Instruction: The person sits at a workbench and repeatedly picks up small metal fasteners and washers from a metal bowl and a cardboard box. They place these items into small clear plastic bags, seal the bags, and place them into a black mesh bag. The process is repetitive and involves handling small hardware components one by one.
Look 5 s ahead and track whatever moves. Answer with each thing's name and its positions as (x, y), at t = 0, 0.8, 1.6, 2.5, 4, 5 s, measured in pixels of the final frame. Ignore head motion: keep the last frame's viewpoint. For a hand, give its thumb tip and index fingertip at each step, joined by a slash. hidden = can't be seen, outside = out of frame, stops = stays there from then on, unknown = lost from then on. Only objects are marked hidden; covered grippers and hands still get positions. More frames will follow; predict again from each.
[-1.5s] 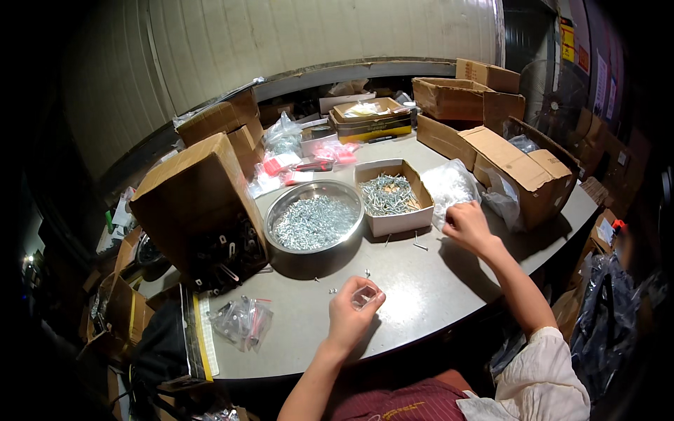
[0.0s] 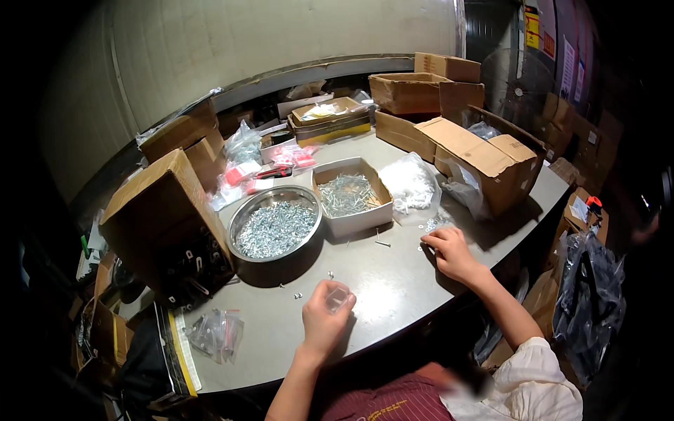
small clear zip bag of hardware: (337, 300) (329, 299) (337, 302) (344, 296) outside hidden
left hand: (352, 296)/(343, 294) (346, 294)/(337, 293) (353, 297)/(346, 295) (342, 293)/(338, 281) outside (220, 360)/(208, 349)
right hand: (440, 250)/(425, 240) (418, 325)/(408, 306) (410, 322)/(395, 319) (360, 290)/(357, 282) (314, 407)/(320, 391) (322, 358)/(309, 359)

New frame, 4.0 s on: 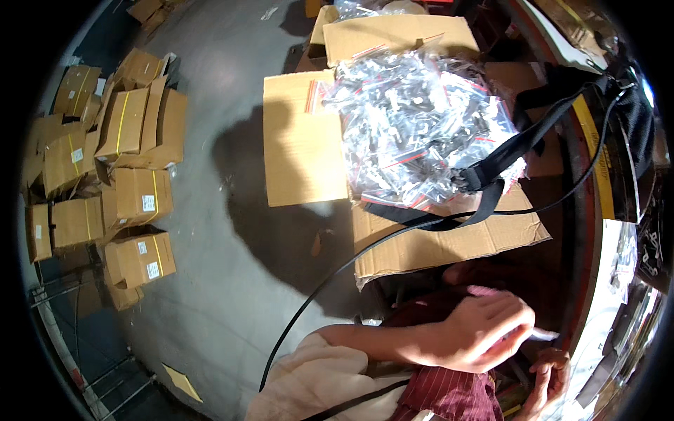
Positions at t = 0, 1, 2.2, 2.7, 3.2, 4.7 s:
small clear zip bag of hardware: hidden hidden (598, 357) (594, 356) (582, 363) (565, 393)
long silver screw: (574, 399) (574, 399) (574, 399) (574, 399) (570, 384) hidden
left hand: (521, 330)/(526, 325) (610, 264)/(623, 258) (594, 359)/(603, 351) (586, 364)/(601, 355) (575, 377)/(581, 367) (557, 406)/(562, 400)
right hand: (538, 371)/(542, 368) (562, 377)/(571, 372) (597, 372)/(603, 371) (569, 381)/(587, 363) (565, 387)/(566, 387) (569, 386)/(568, 388)

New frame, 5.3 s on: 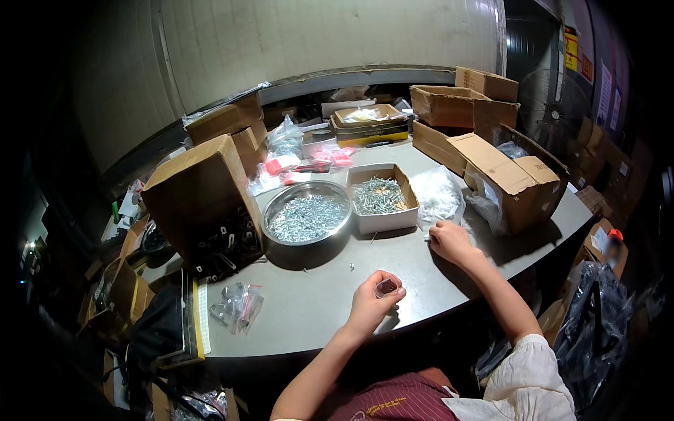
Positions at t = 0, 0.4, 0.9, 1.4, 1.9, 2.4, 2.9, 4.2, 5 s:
small clear zip bag of hardware: (386, 289) (388, 293) (384, 292) (381, 294) (388, 297) (386, 301) (385, 298) (381, 313) (351, 334)
handful of white wall plugs: hidden hidden hidden (425, 234) (420, 249) (420, 249) (420, 249) (420, 249) hidden
left hand: (404, 291)/(397, 286) (405, 292)/(398, 287) (402, 290)/(396, 285) (399, 295)/(393, 288) (405, 301)/(399, 292) (401, 302)/(397, 296) (400, 300)/(397, 294) (389, 320)/(397, 301) (335, 339)/(329, 338)
right hand: (431, 243)/(433, 240) (408, 282)/(400, 271) (434, 239)/(418, 221) (435, 251)/(417, 232) (457, 246)/(448, 237) (456, 261)/(447, 254) (456, 274)/(444, 263) (400, 308)/(380, 298) (363, 328)/(358, 317)

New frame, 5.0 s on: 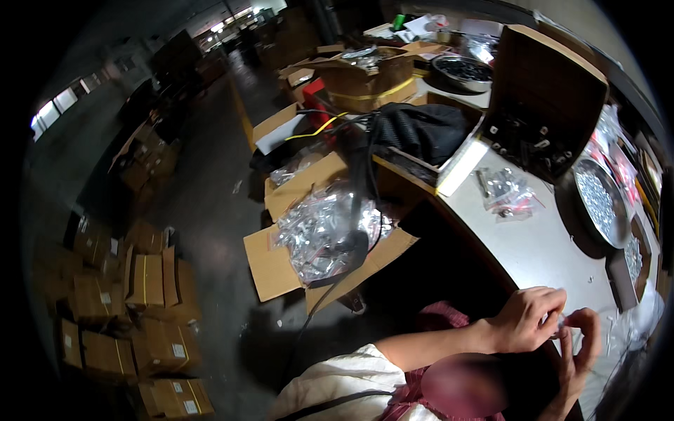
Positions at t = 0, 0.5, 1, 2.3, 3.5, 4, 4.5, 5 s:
small clear zip bag of hardware: (559, 325) (475, 294) (353, 255) (353, 231) hidden hidden hidden hidden
small clear zip bag of hardware: hidden hidden hidden hidden hidden hidden (525, 199) (543, 228)
small gray metal piece: hidden hidden hidden (525, 264) (523, 261) (517, 258) (532, 252) (568, 238)
left hand: (552, 314)/(552, 310) (462, 293)/(460, 292) (334, 255)/(337, 255) (330, 228)/(345, 215) (311, 224)/(307, 206) (340, 227)/(340, 210) (523, 217)/(532, 196) (545, 212)/(542, 209)
right hand: (564, 331)/(573, 321) (476, 303)/(479, 295) (446, 288)/(450, 284) (540, 269)/(536, 263) (537, 268)/(533, 261) (528, 269)/(525, 254) (535, 274)/(532, 258) (569, 255)/(568, 245)

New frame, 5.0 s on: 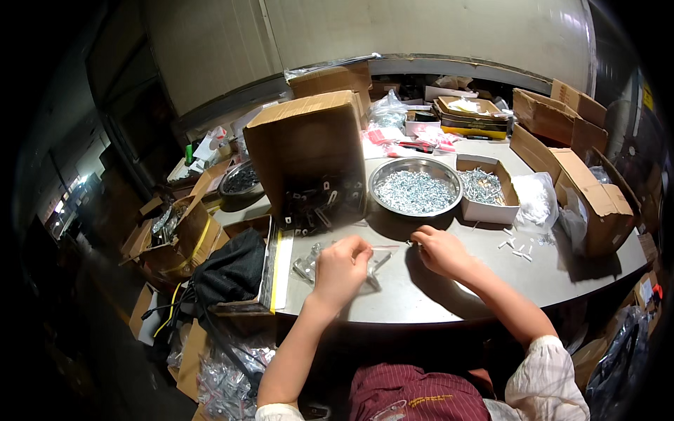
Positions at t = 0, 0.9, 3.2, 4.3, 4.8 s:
small clear zip bag of hardware: (376, 265) (416, 264) (445, 274) (445, 278) (461, 283)
left hand: (368, 253)/(363, 253) (423, 269)/(409, 263) (449, 270)/(454, 265) (461, 280)/(453, 268) (479, 282)/(472, 277)
right hand: (423, 252)/(417, 246) (458, 248)/(455, 247) (475, 237)/(467, 230) (475, 275)/(458, 269) (509, 243)/(512, 238)

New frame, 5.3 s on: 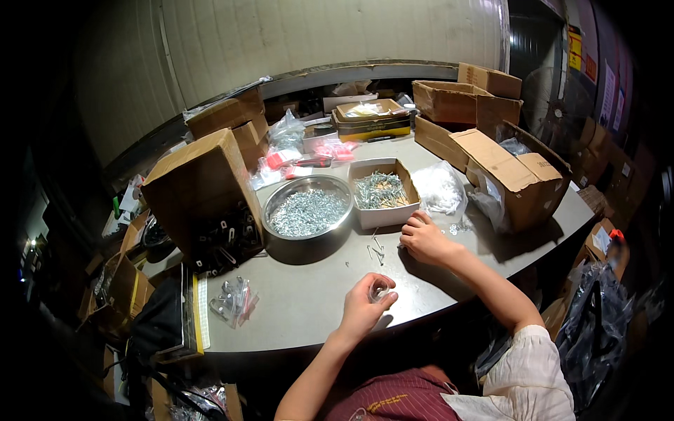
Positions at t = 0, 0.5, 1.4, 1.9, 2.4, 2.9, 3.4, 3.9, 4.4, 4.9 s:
small clear zip bag of hardware: (379, 294) (377, 298) (375, 297) (368, 300) (365, 309) (380, 315) (360, 331) (297, 373) (189, 410) hidden
left hand: (395, 294)/(389, 286) (396, 294)/(389, 290) (390, 296)/(387, 292) (384, 294)/(383, 290) (372, 294)/(374, 286) (392, 319)/(397, 305) (351, 331)/(354, 320) (287, 375)/(283, 375) (186, 420)/(186, 420) (212, 389)/(205, 384)
right hand: (407, 244)/(408, 243) (412, 258)/(409, 248) (461, 254)/(450, 243) (441, 304)/(432, 290) (428, 324)/(418, 318) (392, 311)/(377, 307) (372, 327)/(368, 320) (307, 373)/(293, 367) (260, 332)/(254, 328) (234, 303)/(226, 301)

